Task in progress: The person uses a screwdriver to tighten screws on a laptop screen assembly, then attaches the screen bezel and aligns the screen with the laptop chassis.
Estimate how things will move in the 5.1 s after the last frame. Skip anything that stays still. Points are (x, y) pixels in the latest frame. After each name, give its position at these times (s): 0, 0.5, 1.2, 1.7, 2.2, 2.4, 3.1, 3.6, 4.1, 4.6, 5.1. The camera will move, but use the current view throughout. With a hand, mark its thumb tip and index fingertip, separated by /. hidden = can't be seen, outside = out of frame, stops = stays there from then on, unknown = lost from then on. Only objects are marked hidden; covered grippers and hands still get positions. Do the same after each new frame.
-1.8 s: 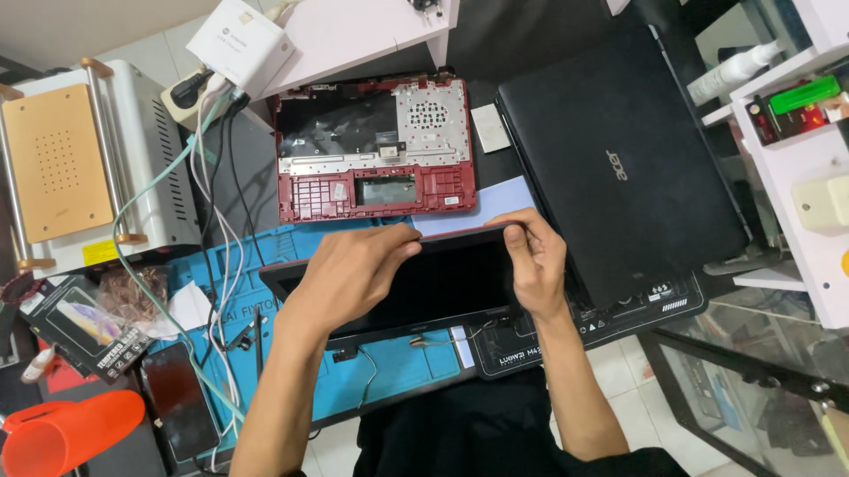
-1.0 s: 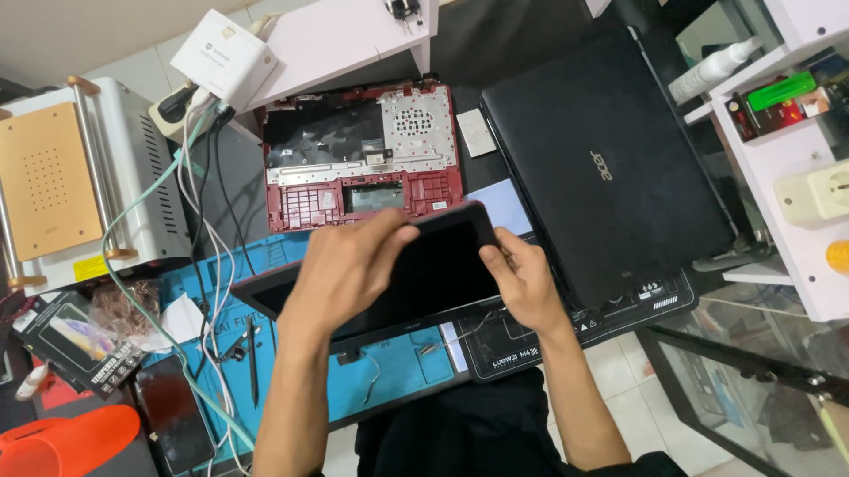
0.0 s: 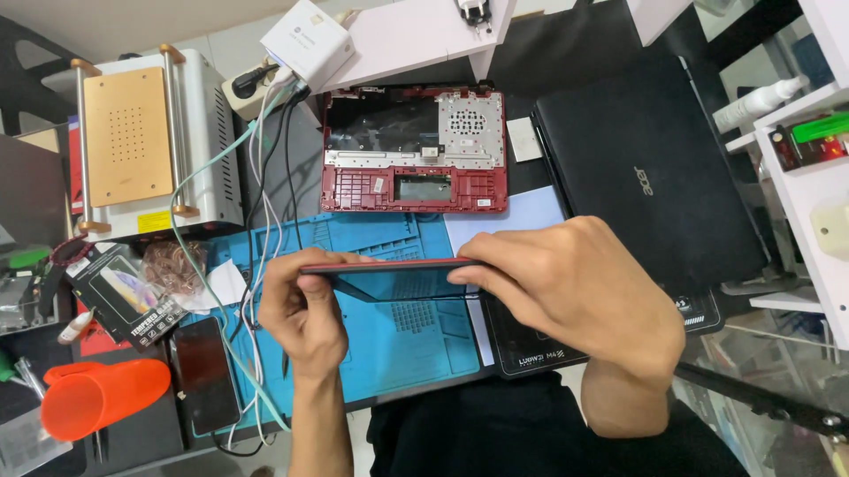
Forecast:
Acer laptop screen assembly with red lid: (414, 278) (428, 276) (439, 277) (450, 288) (437, 296) (429, 298) (432, 289) (434, 290) (426, 289) (430, 294) (447, 295)
left hand: (318, 278)/(328, 258) (314, 279)/(315, 263) (469, 273)/(473, 251) (369, 293)/(365, 278) (353, 280)/(360, 270) (339, 283)/(347, 277) (368, 284)/(366, 254) (362, 295)/(363, 294) (348, 306)/(342, 255) (346, 307)/(344, 296) (342, 301)/(337, 281)
right hand: (460, 282)/(468, 266) (516, 263)/(520, 250) (501, 269)/(507, 254) (457, 280)/(455, 259) (410, 288)/(411, 271) (426, 285)/(434, 259) (424, 285)/(428, 278) (421, 295)/(428, 283) (422, 294)/(429, 286) (423, 293)/(434, 287) (447, 294)/(447, 280)

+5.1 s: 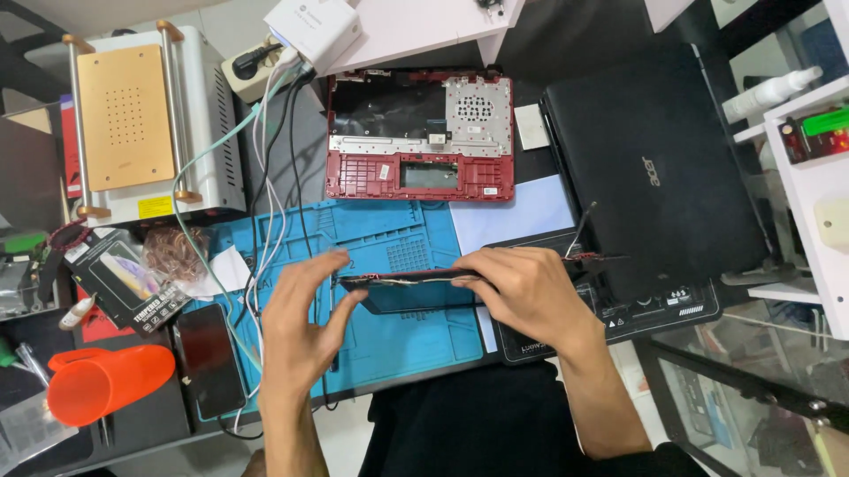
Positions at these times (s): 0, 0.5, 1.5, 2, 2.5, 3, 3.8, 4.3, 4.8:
Acer laptop screen assembly with red lid: (460, 281) (478, 277) (484, 276) (482, 276) (478, 270) (479, 278) (516, 292) (470, 279) (458, 287)
left hand: (356, 286)/(352, 266) (414, 283)/(406, 278) (488, 313)/(486, 256) (504, 275)/(488, 275) (541, 270)/(515, 267) (546, 280)/(522, 270) (459, 312)/(475, 277) (415, 299)/(413, 271) (392, 310)/(387, 287)
right hand: (460, 281)/(460, 267) (456, 280)/(460, 271) (561, 280)/(564, 267) (560, 276)/(562, 263) (566, 268)/(564, 257) (577, 267)/(560, 259) (572, 290)/(560, 263) (496, 290)/(488, 268) (454, 310)/(450, 281)

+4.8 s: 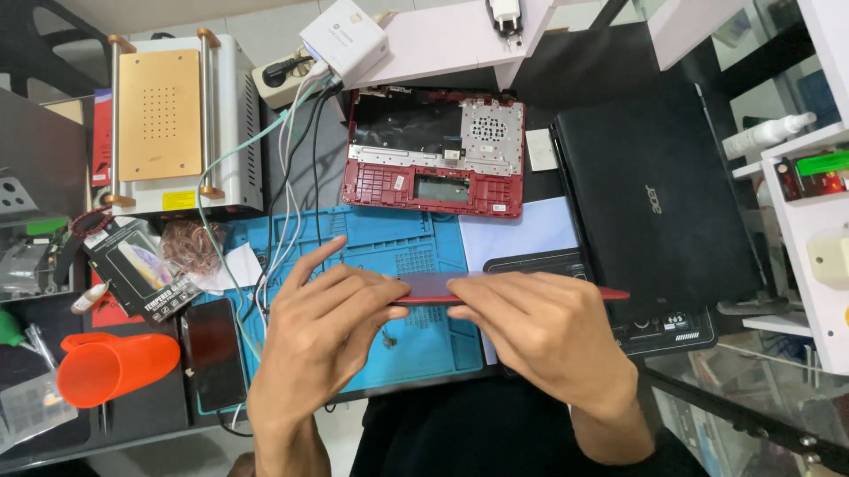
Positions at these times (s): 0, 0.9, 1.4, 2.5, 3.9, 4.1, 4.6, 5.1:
Acer laptop screen assembly with red lid: (464, 291) (483, 285) (482, 286) (487, 295) (502, 289) (503, 290) (508, 291) (481, 308)
left hand: (401, 310)/(399, 288) (403, 299)/(394, 286) (403, 303)/(393, 290) (404, 317)/(395, 306) (439, 310)/(438, 282) (450, 316)/(462, 288) (463, 310)/(464, 282) (532, 310)/(523, 284)
right hand: (460, 313)/(457, 285) (420, 302)/(414, 285) (422, 305)/(413, 288) (419, 322)/(413, 308) (559, 310)/(568, 289) (558, 312)/(564, 297) (587, 294)/(594, 288) (561, 297)/(566, 280)

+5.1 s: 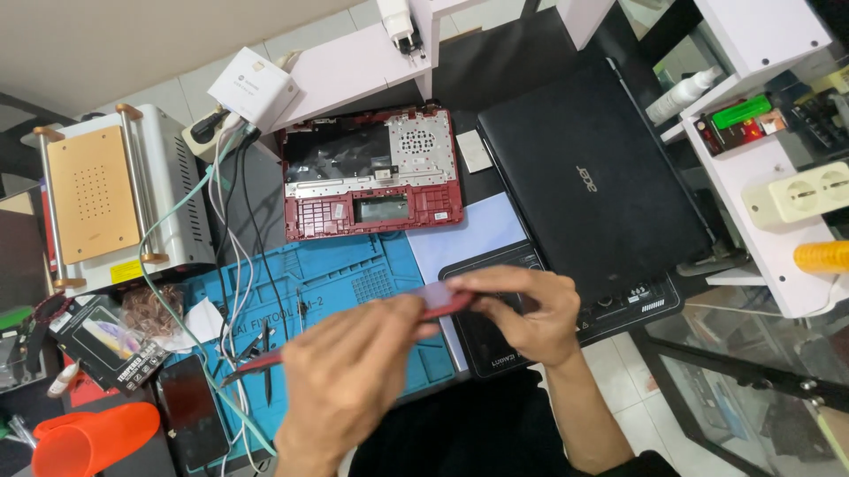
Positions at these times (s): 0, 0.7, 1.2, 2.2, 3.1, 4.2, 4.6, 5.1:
Acer laptop screen assembly with red lid: (385, 325) (370, 337) (358, 285) (415, 294) (408, 286) (398, 275) (393, 276) (384, 280)
left hand: (422, 320)/(408, 297) (182, 386)/(223, 359) (220, 304)/(223, 282) (297, 307)/(336, 306) (314, 340)/(306, 330) (312, 346)/(300, 328) (310, 341)/(299, 330) (311, 339)/(298, 329)
right hand: (477, 296)/(474, 279) (520, 302)/(514, 291) (476, 284)/(466, 246) (525, 273)/(487, 242) (525, 252)/(489, 234) (338, 331)/(324, 314) (331, 335)/(324, 315) (297, 348)/(298, 322)

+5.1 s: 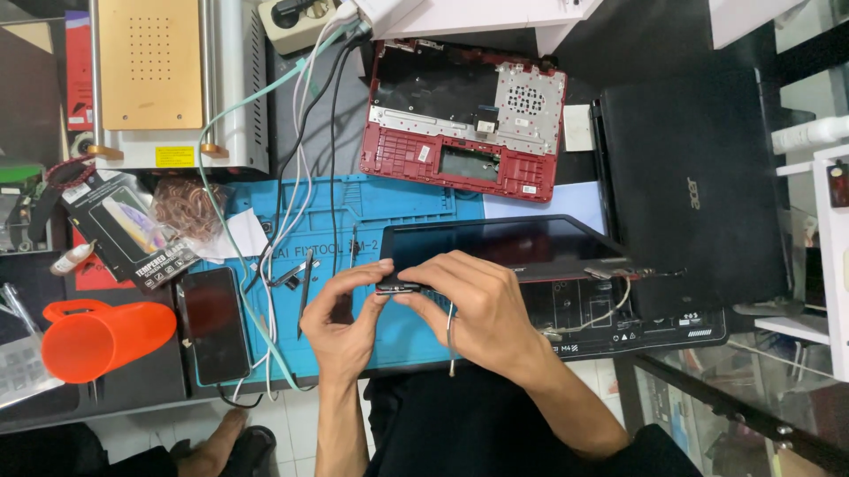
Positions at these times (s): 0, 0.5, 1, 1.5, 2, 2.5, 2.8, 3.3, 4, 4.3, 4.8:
Acer laptop screen assembly with red lid: (501, 252) (501, 261) (506, 260) (505, 262) (504, 262) (509, 259) (506, 257) (508, 257) (511, 258) (514, 261) (511, 266)
left hand: (389, 290)/(379, 277) (392, 295)/(376, 284) (399, 301)/(386, 283) (399, 318)/(361, 299) (401, 322)/(360, 291) (399, 320)/(349, 285) (391, 307)/(345, 277) (401, 291)/(392, 282) (408, 293)/(399, 285) (409, 292)/(398, 290) (411, 327)/(406, 313)
right hand: (400, 304)/(408, 276) (406, 289)/(416, 273) (418, 289)/(425, 271) (416, 297)/(423, 276) (414, 297)/(421, 277) (412, 304)/(414, 277) (415, 299)/(415, 276) (415, 301)/(415, 278) (421, 302)/(419, 281) (421, 302)/(421, 283) (480, 322)/(466, 302)

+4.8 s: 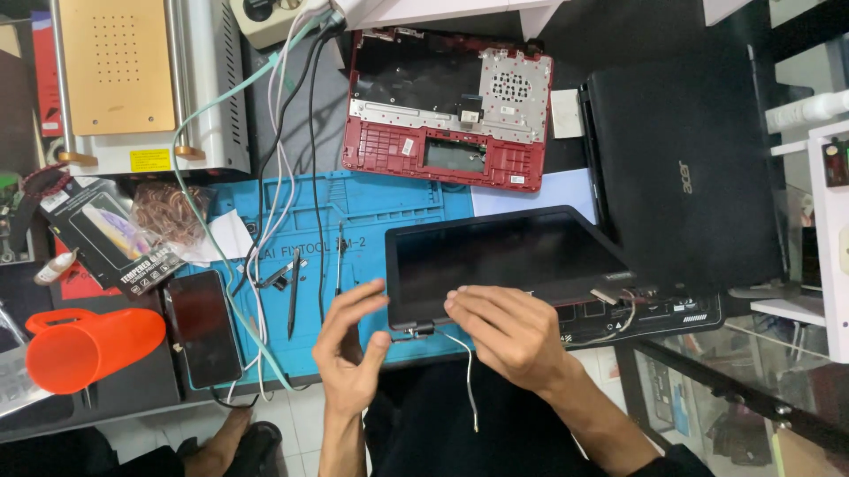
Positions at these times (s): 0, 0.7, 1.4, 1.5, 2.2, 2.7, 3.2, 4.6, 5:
Acer laptop screen assembly with red lid: (497, 262) (461, 251) (444, 249) stops
left hand: (398, 328)/(392, 313) (376, 306)/(375, 330) (362, 298)/(355, 306) (361, 297)/(353, 304) (374, 290)/(353, 308) (519, 333)/(522, 315) (503, 335)/(509, 324) (503, 334)/(513, 315) (504, 331)/(518, 312)
right hand: (467, 320)/(451, 301) (442, 326)/(426, 314) (544, 338)/(537, 306) (539, 337)/(536, 310) (536, 327)/(536, 314) (535, 336)/(535, 314) (529, 333)/(535, 316) (523, 322)/(539, 310) (522, 318)/(538, 307)

